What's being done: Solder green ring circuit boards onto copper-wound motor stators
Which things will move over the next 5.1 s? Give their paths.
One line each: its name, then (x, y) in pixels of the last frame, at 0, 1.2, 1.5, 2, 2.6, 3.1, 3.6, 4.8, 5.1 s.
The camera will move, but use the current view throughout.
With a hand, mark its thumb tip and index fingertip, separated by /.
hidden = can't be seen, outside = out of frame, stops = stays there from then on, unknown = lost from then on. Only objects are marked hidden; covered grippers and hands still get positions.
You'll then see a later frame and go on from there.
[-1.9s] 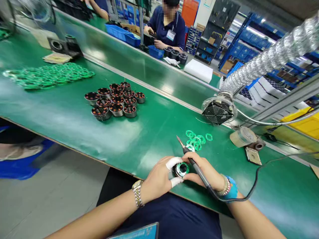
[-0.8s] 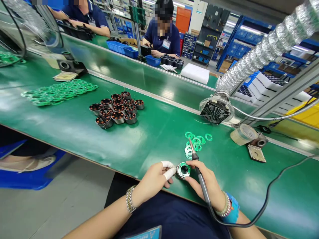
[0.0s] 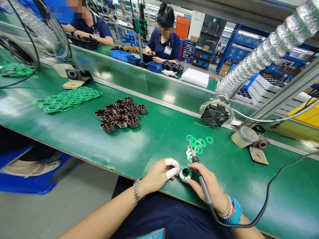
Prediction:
soldering iron: (202, 183) (198, 181) (213, 187) (222, 186) (222, 185) (224, 186) (200, 180) (221, 194) (226, 196)
left hand: (180, 169)/(180, 173) (182, 169)/(179, 170) (179, 170)/(179, 173) (178, 170)/(180, 173) (178, 170)/(179, 172) (178, 169)/(179, 172) (172, 174)/(177, 172) (183, 174)/(180, 179) (182, 173)/(179, 178)
right hand: (189, 179)/(188, 167) (188, 171)/(184, 166) (201, 184)/(197, 173) (203, 180)/(199, 177) (202, 179)/(198, 175) (205, 179)/(200, 175) (188, 178)/(184, 166) (206, 187)/(202, 176) (206, 187)/(200, 184)

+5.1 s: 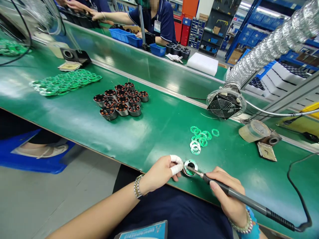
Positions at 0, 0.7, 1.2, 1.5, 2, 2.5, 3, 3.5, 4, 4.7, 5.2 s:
soldering iron: (234, 194) (214, 179) (206, 184) (207, 185) (226, 197) (238, 205) (256, 184) (241, 175) (210, 178) stops
left hand: (186, 166)/(183, 171) (186, 167)/(183, 169) (188, 172)/(186, 173) (189, 173)/(187, 174) (186, 171)/(183, 172) (185, 171)/(182, 173) (184, 171)/(183, 174) (186, 172)/(183, 172) (187, 177)/(185, 156) (180, 175)/(186, 165) (183, 170)/(180, 179)
right hand: (212, 183)/(206, 179) (200, 175)/(196, 164) (192, 176)/(194, 162) (195, 174)/(190, 170) (207, 184)/(203, 174) (212, 192)/(205, 187) (236, 170)/(233, 163) (222, 160)/(225, 154) (191, 177)/(194, 162) stops

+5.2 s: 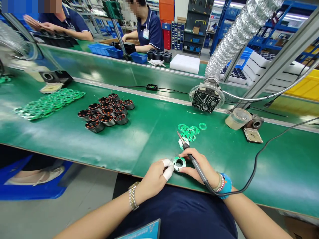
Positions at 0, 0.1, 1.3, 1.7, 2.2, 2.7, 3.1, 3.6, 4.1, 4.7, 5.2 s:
soldering iron: (197, 166) (197, 166) (197, 167) (197, 165) (196, 165) (197, 165) (199, 164) (194, 174) stops
left hand: (172, 165)/(171, 174) (173, 166)/(172, 177) (166, 174)/(175, 167) (166, 168)/(172, 165) (172, 164)/(171, 168) (175, 163)/(172, 165) (173, 162)/(177, 157) (165, 169)/(171, 165) (167, 166)/(170, 165) (172, 163)/(170, 168) (170, 163)/(170, 165)

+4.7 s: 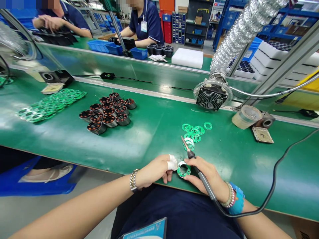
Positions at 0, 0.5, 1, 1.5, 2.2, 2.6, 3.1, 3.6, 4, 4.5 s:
soldering iron: (202, 177) (202, 177) (202, 176) (202, 177) (202, 177) (202, 176) (222, 155) (219, 154) (213, 158) (206, 163)
stator topped with green ring board: (183, 170) (184, 170) (183, 169) (183, 169) (185, 169) (185, 170) (185, 167) (191, 137) (192, 137) (205, 147)
left hand: (177, 167)/(175, 172) (175, 167)/(175, 169) (172, 167)/(177, 167) (174, 167)/(173, 171) (180, 169)/(176, 169) (181, 164)/(180, 160) (187, 179)/(187, 161) (170, 160)/(174, 143) (170, 160)/(176, 142) (182, 170)/(188, 154)
right hand: (186, 177)/(185, 165) (186, 178)/(185, 165) (186, 177)/(185, 165) (186, 178)/(185, 165) (186, 177)/(185, 165) (185, 178)/(186, 164) (210, 146)/(210, 141) (207, 144)/(205, 141) (204, 151)/(201, 146) (194, 163)/(194, 151)

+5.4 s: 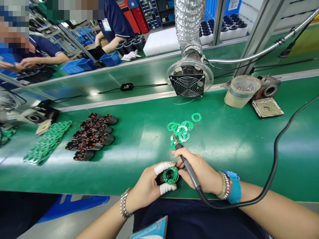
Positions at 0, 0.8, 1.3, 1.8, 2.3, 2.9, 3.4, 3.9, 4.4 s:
soldering iron: hidden (204, 159) (204, 147) (192, 154) (187, 156) (208, 160) (217, 151) (219, 171) (224, 175)
stator topped with green ring board: (169, 176) (147, 87) (141, 75) (96, 96) stops
copper-wound stator: (106, 139) hidden hidden (103, 140) (102, 145) (125, 148) stops
green ring circuit board: hidden hidden hidden hidden (179, 145) (189, 160) stops
thin solder wire: (184, 103) (184, 103) (184, 103) (184, 103) (184, 103) (184, 103) (188, 103) (172, 160) (179, 159)
left hand: (177, 189)/(177, 166) (159, 96)/(150, 87) (156, 94)/(149, 85) (115, 131)/(106, 126) (108, 140)/(107, 135) (162, 139)/(162, 128) (192, 102)/(191, 98) (167, 158)/(168, 160) (174, 160)/(175, 161)

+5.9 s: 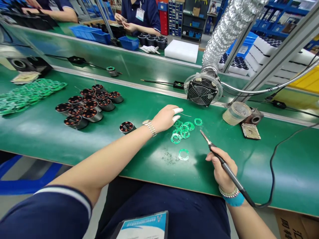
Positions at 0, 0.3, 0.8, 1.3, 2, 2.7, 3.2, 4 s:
soldering iron: (227, 169) (219, 169) (189, 171) (188, 171) (186, 173) (212, 176) (216, 173) (216, 171)
copper-wound stator: (128, 128) (128, 128) (127, 128) (154, 154) (159, 170) (162, 165) (164, 162) (164, 161)
left hand: (178, 117)/(182, 112) (112, 128)/(110, 118) (135, 135)/(128, 124) (150, 168)/(153, 143) (164, 180)/(164, 162) (162, 171)/(168, 160) (162, 169)/(170, 157) (163, 169)/(171, 156)
right hand: (212, 157)/(211, 149) (204, 161)/(203, 153) (182, 166)/(177, 158) (178, 165)/(174, 157) (173, 165)/(174, 156) (197, 167)/(193, 162) (198, 169)/(194, 167) (199, 168)/(195, 166)

